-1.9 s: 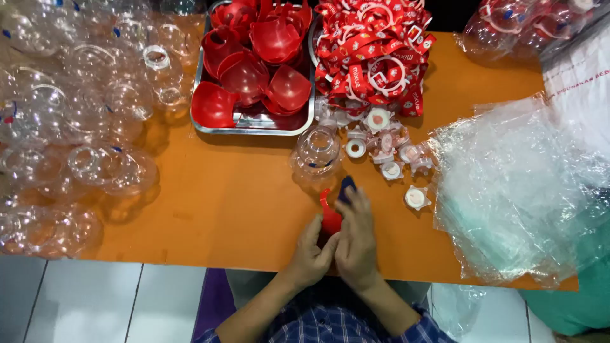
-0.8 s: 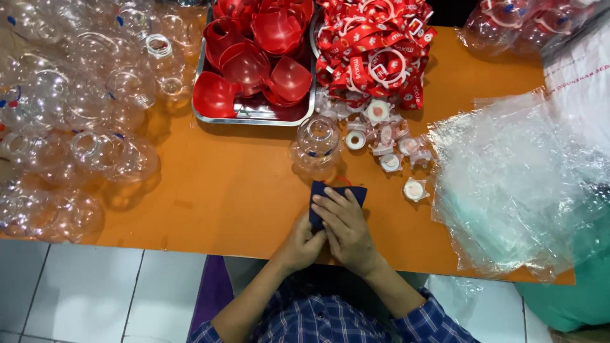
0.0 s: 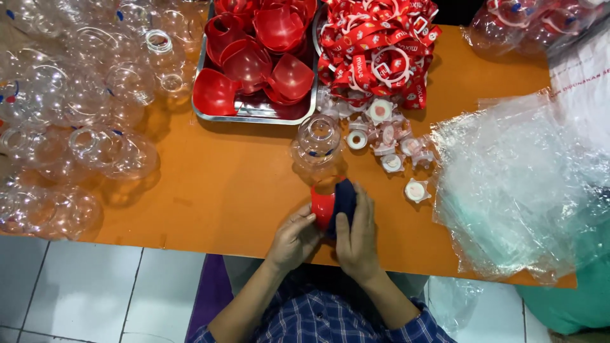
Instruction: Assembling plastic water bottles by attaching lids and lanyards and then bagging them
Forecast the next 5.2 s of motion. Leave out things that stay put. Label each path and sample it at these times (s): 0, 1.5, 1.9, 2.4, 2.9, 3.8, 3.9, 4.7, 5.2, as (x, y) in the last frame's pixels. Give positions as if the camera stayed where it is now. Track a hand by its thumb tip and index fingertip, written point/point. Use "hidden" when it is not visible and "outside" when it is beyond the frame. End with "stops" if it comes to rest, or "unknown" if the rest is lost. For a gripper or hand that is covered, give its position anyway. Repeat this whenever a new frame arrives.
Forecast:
red plastic bottle cape: (325, 206) (320, 215) (330, 213) (319, 224) (315, 220) (325, 207) (326, 208) (323, 213) (326, 205)
navy blue cloth: (344, 204) (316, 244) (312, 254) (351, 212) (340, 220) (329, 234) (327, 240) (329, 221) (323, 231)
left hand: (315, 214)/(332, 202) (306, 199)/(341, 200) (322, 202)/(351, 206) (315, 197)/(336, 198) (306, 198)/(330, 197) (307, 202)/(334, 194) (307, 201)/(334, 193) (311, 191)/(334, 191) (312, 193)/(339, 192)
right hand: (341, 214)/(356, 185) (316, 240)/(304, 231) (312, 238)/(310, 226) (359, 208)/(370, 190) (342, 220)/(343, 203) (317, 228)/(321, 207) (315, 234)/(312, 223) (331, 226)/(319, 207) (319, 255)/(312, 225)

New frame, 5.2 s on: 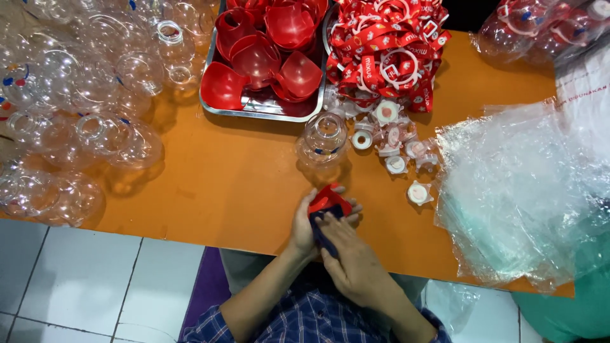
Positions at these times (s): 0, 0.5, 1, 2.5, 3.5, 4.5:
red plastic bottle cape: (329, 203) (320, 214) (321, 209) (337, 199) (325, 198) (327, 189)
navy blue cloth: (325, 228) (325, 221) (322, 212) (368, 216) (337, 188) (318, 210)
left hand: (315, 190)/(341, 190) (310, 190)/(336, 192) (315, 187)/(330, 196) (317, 193)/(332, 189) (331, 211)/(345, 210) (325, 213)/(331, 219)
right hand: (320, 252)/(315, 222) (321, 214)/(317, 210) (326, 205)/(320, 197) (341, 217)/(342, 208) (337, 211)/(346, 176) (305, 258)/(324, 205)

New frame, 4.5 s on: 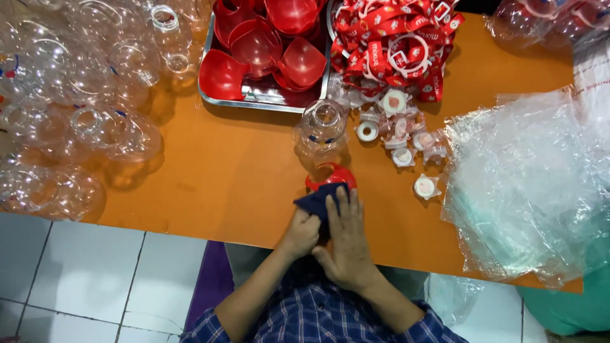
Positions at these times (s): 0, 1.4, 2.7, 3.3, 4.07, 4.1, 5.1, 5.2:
red plastic bottle cape: (331, 181) (342, 181) (340, 210) (337, 201) (362, 191) (364, 191) (358, 183) (358, 186)
navy blue cloth: (322, 203) (327, 198) (350, 193) (366, 189) (365, 210) stops
clear plastic bottle: (322, 131) (322, 131) (322, 131) (322, 131) (322, 131) (322, 131) (319, 159) (322, 164)
left hand: (329, 206)/(335, 211) (337, 233)/(337, 243) (329, 214)/(339, 203) (325, 213)/(334, 204) (331, 188)/(312, 160) (328, 177)/(303, 149) (348, 188)/(329, 139) (343, 192)/(332, 145)
right hand: (308, 252)/(328, 197) (326, 222)/(315, 198) (367, 199)/(360, 189) (378, 186)/(374, 180) (392, 177)/(374, 183) (394, 174)/(376, 181) (373, 150)/(365, 170) (366, 149)/(360, 168)

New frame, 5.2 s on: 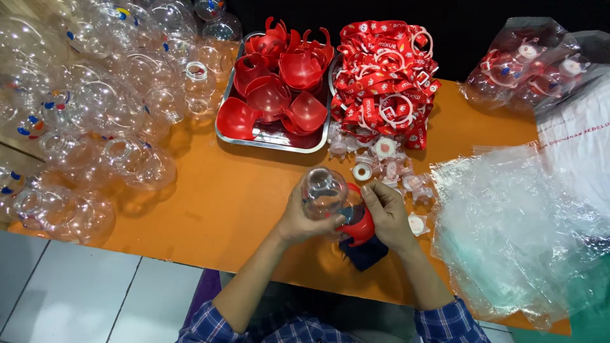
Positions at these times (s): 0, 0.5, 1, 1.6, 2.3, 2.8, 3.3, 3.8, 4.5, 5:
red plastic bottle cape: (356, 217) (337, 185) (321, 171) (325, 175) (313, 173) (321, 174) stops
clear plastic bottle: (326, 195) (318, 179) (320, 164) (325, 177) (313, 175) (320, 176) stops
left hand: (343, 221)/(334, 180) (339, 187)/(309, 151) (331, 191)/(321, 159) (332, 201)/(316, 157) (331, 204)/(298, 149) (334, 204)/(304, 151) (330, 204)/(306, 154) (337, 207)/(303, 155) (306, 198)/(299, 160) (338, 110)/(339, 98)
right hand: (363, 185)/(358, 202) (332, 204)/(347, 164) (331, 196)/(335, 152) (318, 205)/(330, 158) (324, 210)/(334, 162) (344, 196)/(341, 166) (340, 190)/(340, 171) (343, 189)/(342, 173) (375, 160)/(373, 150) (381, 101)/(393, 70)

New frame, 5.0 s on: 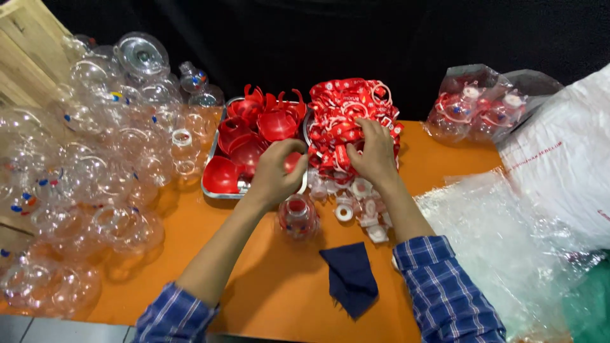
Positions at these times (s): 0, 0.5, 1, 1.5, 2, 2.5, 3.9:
red lanyard with pink ring: hidden (351, 117) (373, 117) (420, 102) (438, 49) (390, 19) (307, 216)
left hand: (308, 160)/(308, 149) (332, 128)/(329, 124) (372, 103)/(367, 102) (413, 75)/(410, 72) outside outside (192, 194)/(186, 177)
right hand: (349, 147)/(355, 120) (354, 148)/(352, 131) (368, 133)/(376, 121) (430, 87)/(434, 91) (389, 145)/(426, 103) (386, 171)/(379, 165) (398, 243)/(398, 198)

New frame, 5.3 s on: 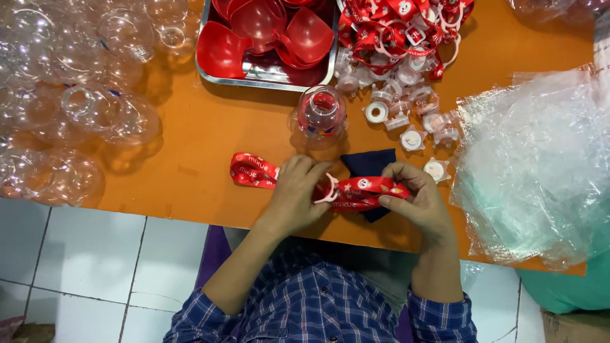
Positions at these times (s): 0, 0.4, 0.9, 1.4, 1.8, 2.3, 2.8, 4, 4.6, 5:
red lanyard with pink ring: (324, 188) (322, 187) (322, 187) (324, 189) (322, 186) (322, 195) (319, 189) (316, 189) (308, 174) (321, 190)
left hand: (329, 201)/(330, 165) (320, 203)/(328, 165) (327, 204)/(330, 171) (333, 209)/(328, 176) (327, 190)/(322, 182) (332, 208)/(333, 198) (325, 195)/(329, 163) (323, 183)/(322, 192) (327, 188)/(341, 186) (322, 192)/(332, 165)
right hand: (377, 201)/(382, 181) (374, 191)/(378, 185) (347, 186)/(349, 198) (349, 184)/(342, 184) (333, 199)/(329, 191) (352, 180)/(331, 178) (342, 190)/(338, 191) (338, 187)/(336, 188) (323, 225)/(333, 163) (347, 194)/(345, 202)

